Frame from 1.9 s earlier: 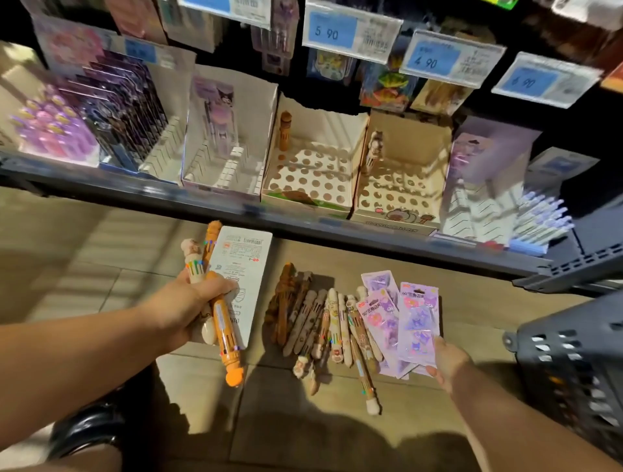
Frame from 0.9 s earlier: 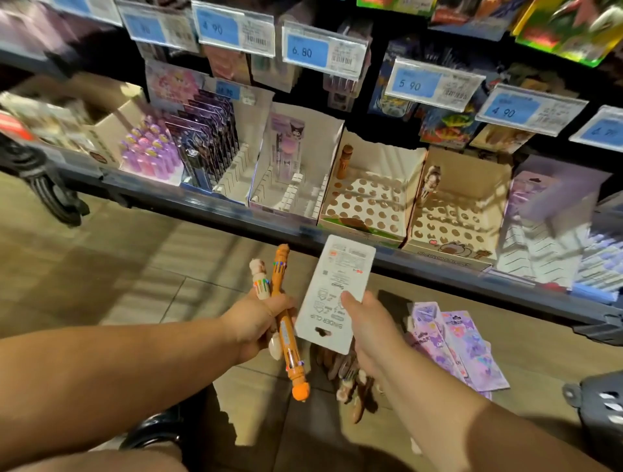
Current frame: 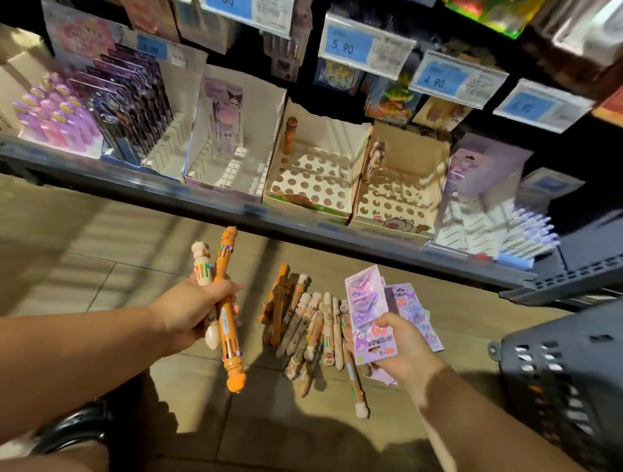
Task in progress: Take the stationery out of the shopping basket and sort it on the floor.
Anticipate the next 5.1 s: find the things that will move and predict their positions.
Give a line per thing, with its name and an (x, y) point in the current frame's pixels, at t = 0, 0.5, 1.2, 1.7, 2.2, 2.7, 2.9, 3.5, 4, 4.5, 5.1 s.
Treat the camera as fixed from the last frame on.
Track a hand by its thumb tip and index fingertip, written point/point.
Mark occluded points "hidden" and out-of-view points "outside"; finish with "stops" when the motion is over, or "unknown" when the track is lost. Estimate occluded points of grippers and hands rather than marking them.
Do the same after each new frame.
purple binder clip pack: (370, 314) (407, 326) (414, 313) stops
orange multicolor pen: (230, 343) (238, 346) (241, 325) (263, 265) (255, 244) (295, 252) (324, 283) (280, 299) (266, 291) (264, 298) (258, 299)
orange multicolor pen: (223, 261) (235, 261) (218, 246) (242, 253) (246, 229) (291, 232) (318, 270) (269, 291) (278, 289) (277, 312) (280, 318)
cream multicolor pen: (205, 287) (215, 289) (209, 280) (225, 289) (235, 262) (284, 246) (314, 283) (352, 322) (350, 329) (342, 333) (343, 337)
left hand: (244, 287)/(233, 283) (252, 289)/(245, 286) (243, 264)/(233, 271) (245, 262)/(251, 279) (260, 244)/(258, 244) (300, 231)/(292, 245) (321, 266)/(325, 283) (275, 312)/(266, 305) (283, 303)/(261, 289) (273, 327)/(255, 313) (283, 316)/(240, 301)
right hand: (373, 326)/(361, 317) (406, 334)/(408, 338) (227, 326)/(235, 321) (261, 267)/(252, 267) (246, 275)/(245, 273) (274, 285)/(278, 273) (311, 308)/(313, 309) (343, 334)/(355, 332) (345, 345)/(357, 340) (338, 355)/(349, 347) (351, 332)/(354, 338)

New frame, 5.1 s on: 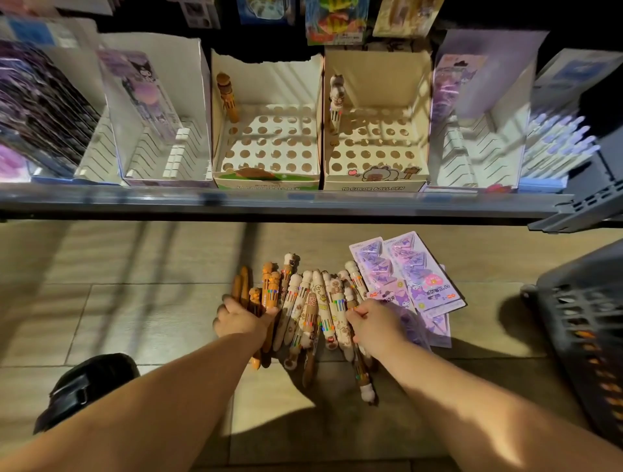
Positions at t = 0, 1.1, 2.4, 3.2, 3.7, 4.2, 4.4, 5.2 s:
black shopping basket: (584, 331) (584, 331) outside outside outside outside outside outside
left hand: (272, 305)/(225, 298) outside (607, 235)/(543, 177) (563, 227)/(517, 180) (561, 233)/(498, 182) (553, 237)/(496, 186) (553, 235)/(493, 184) (551, 234)/(493, 180)
right hand: (347, 309)/(351, 315) outside outside outside outside outside outside (609, 406)/(605, 396)

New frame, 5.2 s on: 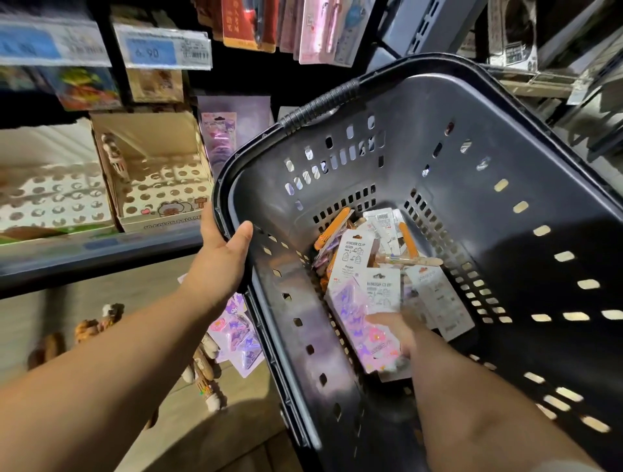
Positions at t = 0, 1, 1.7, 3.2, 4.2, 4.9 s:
black shopping basket: (419, 272) (408, 256) (412, 251) (402, 243) (405, 240) (464, 248)
purple binder clip pack: (365, 323) (347, 309) (338, 296) (323, 263) (341, 259) (359, 269)
purple binder clip pack: (383, 297) (369, 285) (353, 266) (348, 235) (374, 227) (358, 226)
orange multicolor pen: hidden hidden hidden (340, 320) (348, 315) (398, 313)
left hand: (244, 219)/(211, 194) (251, 220)/(218, 198) (251, 221)/(222, 196) (258, 218)/(229, 193) (259, 218)/(229, 194) (304, 213)/(264, 189)
right hand: (358, 322)/(365, 318) (349, 306)/(349, 303) (342, 296)/(337, 293) (328, 260)/(324, 266) (360, 253)/(350, 255) (392, 265)/(392, 269)

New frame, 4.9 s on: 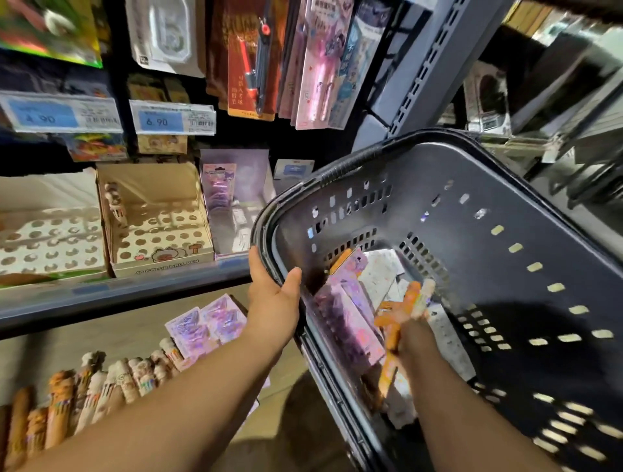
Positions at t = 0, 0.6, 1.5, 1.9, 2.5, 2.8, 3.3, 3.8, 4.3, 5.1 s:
black shopping basket: (448, 311) (420, 300) (409, 292) (432, 293) (473, 292) (496, 297) (277, 329) stops
purple binder clip pack: (349, 326) (352, 336) (342, 324) (377, 323) (437, 258) (483, 233) (409, 184) (133, 299) (172, 342) (233, 355)
purple binder clip pack: (349, 277) (339, 279) (342, 279) (376, 270) (434, 189) (471, 146) (380, 77) (157, 195) (175, 265) (188, 326)
orange multicolor pen: (388, 370) hidden hidden (408, 377) (462, 337) (515, 326) (470, 294) (216, 382) (238, 397) (271, 406)
orange multicolor pen: (403, 311) (356, 299) (356, 318) (384, 294) (455, 216) (502, 179) (422, 113) (177, 228) (202, 288) (259, 332)
cream multicolor pen: (422, 300) (359, 294) hidden hidden hidden hidden hidden hidden hidden (265, 316)
left hand: (295, 269)/(257, 243) (289, 282)/(250, 255) (293, 279)/(249, 252) (311, 262)/(265, 239) (338, 232)/(296, 215) (387, 224)/(341, 195) (383, 151)/(385, 153) (146, 263)/(156, 247) (152, 297)/(163, 306) (192, 371)/(193, 368)
right hand: (382, 318)/(382, 322) (360, 321)/(357, 268) (347, 342)/(362, 329) (361, 323)/(378, 308) (420, 259)/(409, 233) (450, 228)/(457, 213) (396, 185)/(351, 149) (120, 279)/(152, 260) (165, 319)/(183, 309) (237, 352)/(241, 338)

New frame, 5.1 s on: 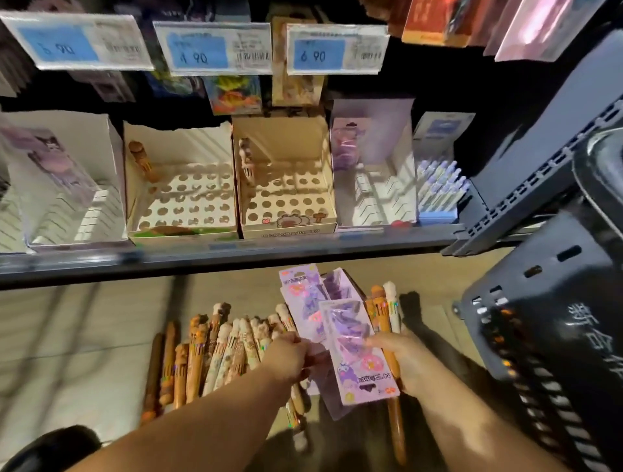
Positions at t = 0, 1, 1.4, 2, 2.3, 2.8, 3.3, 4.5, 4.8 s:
purple binder clip pack: (357, 350) (338, 307) stops
purple binder clip pack: (306, 300) (281, 298) (264, 299) stops
orange multicolor pen: (395, 418) (355, 387) (283, 378) (224, 352) (210, 355) (185, 361) (165, 364) (170, 371) hidden
orange multicolor pen: (384, 326) (339, 311) (311, 301) (237, 344) (226, 346) (206, 357) (183, 369) (184, 368) hidden
cream multicolor pen: (393, 309) (352, 288) (324, 276) (248, 312) (237, 317) (250, 342) (266, 354) (267, 362) hidden
left hand: (310, 351)/(312, 349) (316, 315)/(316, 326) (292, 317)/(310, 360) (229, 314)/(248, 324) (233, 331)/(242, 327) (218, 349)/(194, 340) (183, 367)/(159, 355) (184, 359)/(145, 349) (241, 309)/(217, 307)
right hand: (358, 344)/(361, 326) (338, 293)/(328, 305) (301, 280)/(293, 290) (230, 323)/(234, 307) (233, 319)/(224, 312) (243, 347)/(245, 337) (257, 360)/(271, 342) (262, 339)/(272, 345) (291, 295)/(297, 313)

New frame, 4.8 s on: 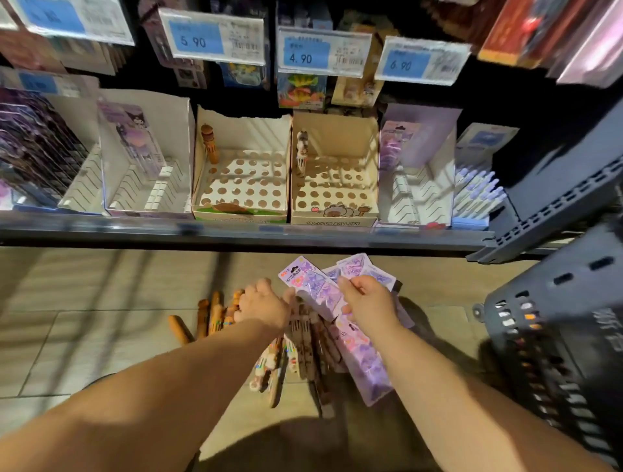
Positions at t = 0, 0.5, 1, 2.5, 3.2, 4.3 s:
black shopping basket: (565, 331) (565, 331) outside outside (621, 356) outside
bunch of multicolor pens: hidden hidden hidden (575, 400) (568, 382) (544, 394)
left hand: (290, 284)/(266, 281) (622, 218)/(567, 232) outside/(536, 240) (406, 238)/(387, 242) (412, 237)/(392, 240) (410, 239)/(385, 236)
right hand: (339, 276)/(344, 292) outside outside/(611, 293) (532, 400)/(582, 422) (541, 383)/(591, 389) (527, 405)/(538, 379)

